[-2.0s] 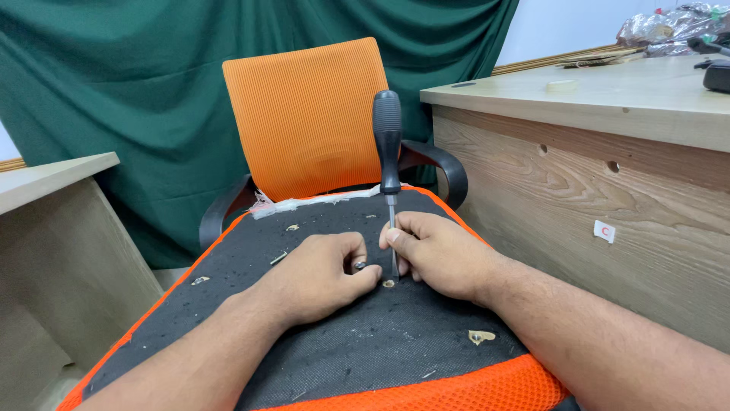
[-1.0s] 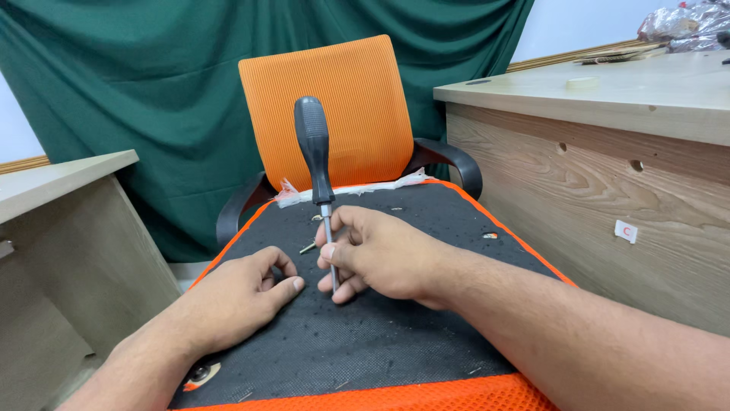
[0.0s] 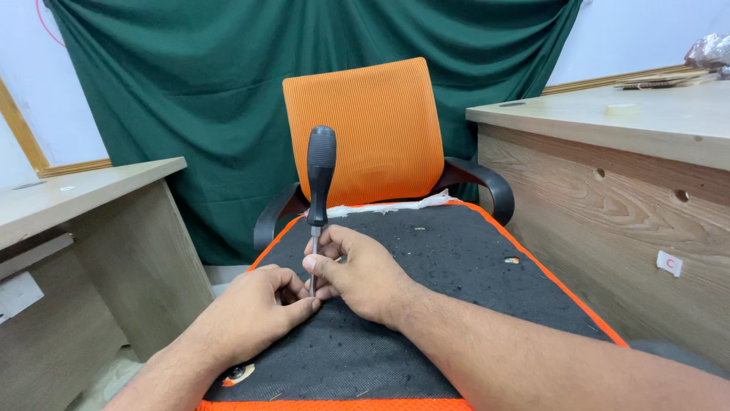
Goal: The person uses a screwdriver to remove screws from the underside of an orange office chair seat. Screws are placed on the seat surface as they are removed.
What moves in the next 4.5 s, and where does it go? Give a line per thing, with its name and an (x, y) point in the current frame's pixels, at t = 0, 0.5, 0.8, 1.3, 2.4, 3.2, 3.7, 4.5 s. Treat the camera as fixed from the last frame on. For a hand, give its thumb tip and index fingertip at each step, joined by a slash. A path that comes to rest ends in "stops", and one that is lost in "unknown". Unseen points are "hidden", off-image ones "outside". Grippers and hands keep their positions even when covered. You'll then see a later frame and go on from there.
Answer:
left hand: (318, 304)/(300, 304) (326, 301)/(306, 309) (321, 302)/(307, 310) (321, 300)/(307, 313) (325, 297)/(323, 303) (327, 300)/(314, 314) (324, 281)/(323, 299) (328, 283)/(322, 300)
right hand: (311, 260)/(310, 257) (317, 257)/(314, 255) (317, 257)/(313, 257) (316, 241)/(316, 248) (304, 213)/(307, 218) (299, 222)/(308, 215) (298, 207)/(306, 205) (299, 193)/(307, 220)

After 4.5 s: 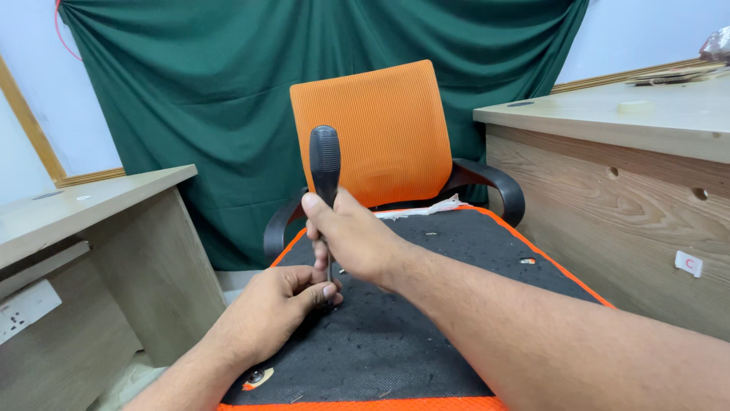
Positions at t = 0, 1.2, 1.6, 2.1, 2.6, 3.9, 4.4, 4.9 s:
black-handled screwdriver: (326, 205) (322, 217) (311, 217) (329, 215) (315, 219) (312, 218) (316, 218) (319, 217)
left hand: (337, 286)/(331, 302) (338, 296)/(322, 305) (337, 305)/(318, 311) (339, 303)/(322, 314) (340, 300)/(336, 309) (334, 291)/(333, 297) (334, 284)/(334, 288) (329, 277)/(335, 286)
right hand: (307, 196)/(315, 223) (321, 239)/(321, 246) (316, 258)/(313, 256) (326, 262)/(317, 262) (317, 272)/(324, 263) (316, 264)/(312, 264) (318, 256)/(310, 258) (321, 257)/(312, 259)

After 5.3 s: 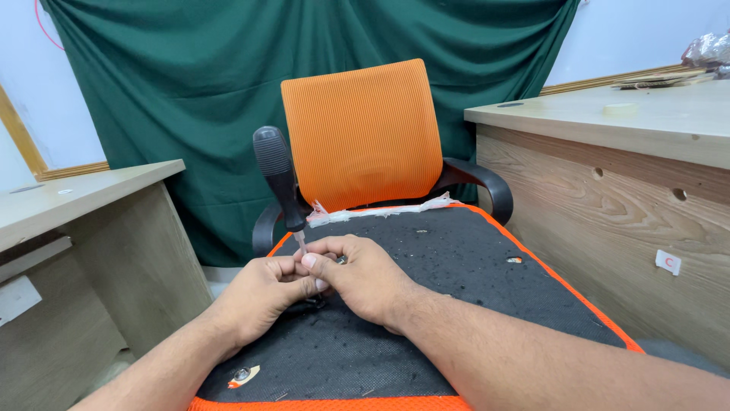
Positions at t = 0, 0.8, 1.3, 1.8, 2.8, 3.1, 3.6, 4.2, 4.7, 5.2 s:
black-handled screwdriver: (293, 216) (309, 213) (306, 214) (313, 212) (314, 212) (314, 212) (313, 213) (316, 212) (307, 210) (321, 209)

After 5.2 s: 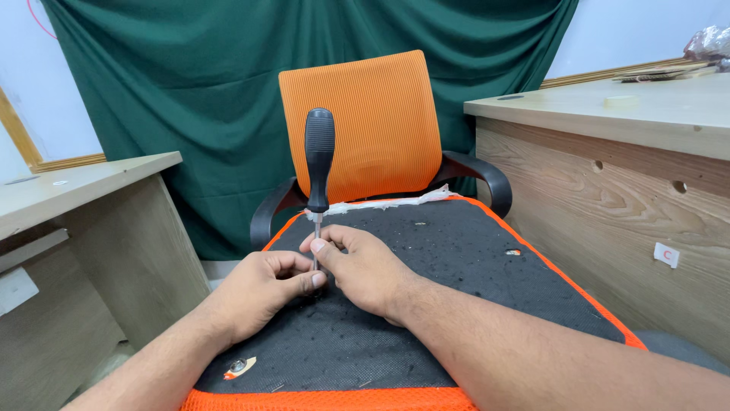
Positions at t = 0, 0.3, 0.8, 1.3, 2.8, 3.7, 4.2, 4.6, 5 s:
black-handled screwdriver: (318, 201) (327, 203) (318, 204) (308, 202) (317, 201) (325, 202) (373, 177) (346, 205) (358, 207)
left hand: (320, 279)/(320, 286) (321, 279)/(324, 287) (323, 281)/(321, 288) (325, 281)/(316, 287) (322, 278)/(317, 286) (337, 295)/(308, 303) (334, 297)/(318, 302) stops
right hand: (316, 244)/(308, 254) (319, 243)/(310, 254) (316, 248)/(310, 263) (311, 248)/(303, 261) (315, 247)/(306, 259) (316, 246)/(308, 257) (351, 217)/(341, 227) (331, 251)/(330, 261) (333, 247)/(336, 259)

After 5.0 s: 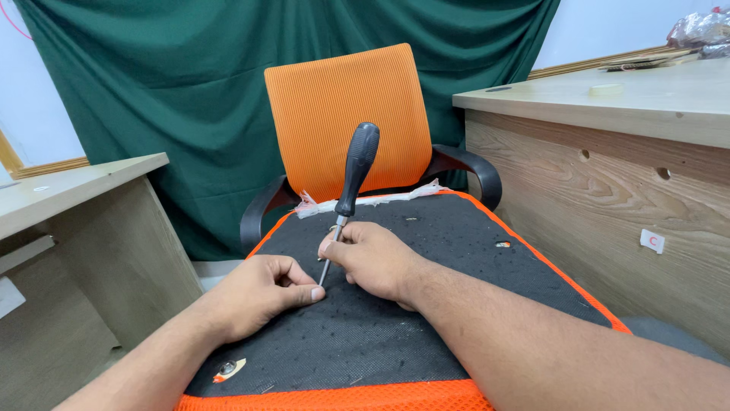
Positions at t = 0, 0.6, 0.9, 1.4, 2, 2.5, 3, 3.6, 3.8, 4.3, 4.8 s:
black-handled screwdriver: (347, 204) (380, 206) (385, 209) (394, 204) (384, 208) (384, 208) (387, 209) (387, 211) stops
left hand: (325, 293)/(310, 297) (329, 291)/(292, 303) (326, 292)/(292, 303) (327, 279)/(312, 293) (307, 294)/(280, 307) (323, 293)/(309, 305) (324, 298)/(304, 309) (323, 296)/(299, 305) (316, 300)/(319, 291) (317, 305)/(319, 309) (326, 302)/(318, 308)
right hand: (322, 246)/(327, 258) (348, 240)/(341, 252) (355, 245)/(353, 258) (363, 237)/(355, 250) (353, 234)/(348, 259) (349, 236)/(348, 260) (354, 239)/(352, 260) (352, 241)/(352, 262) (352, 242)/(352, 263) (355, 246)/(354, 267) (355, 248)/(355, 270)

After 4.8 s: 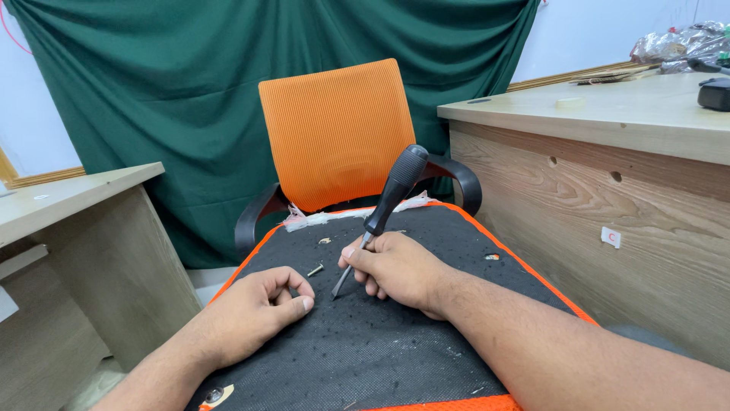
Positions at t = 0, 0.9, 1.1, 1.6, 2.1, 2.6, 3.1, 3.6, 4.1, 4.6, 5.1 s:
left hand: (317, 303)/(309, 309) (317, 306)/(283, 319) (317, 302)/(311, 309) (314, 300)/(311, 313) (319, 300)/(290, 313) (318, 301)/(284, 314) (317, 307)/(309, 301) (317, 306)/(293, 316) (320, 298)/(300, 307) (314, 306)/(315, 300) (315, 304)/(312, 312)

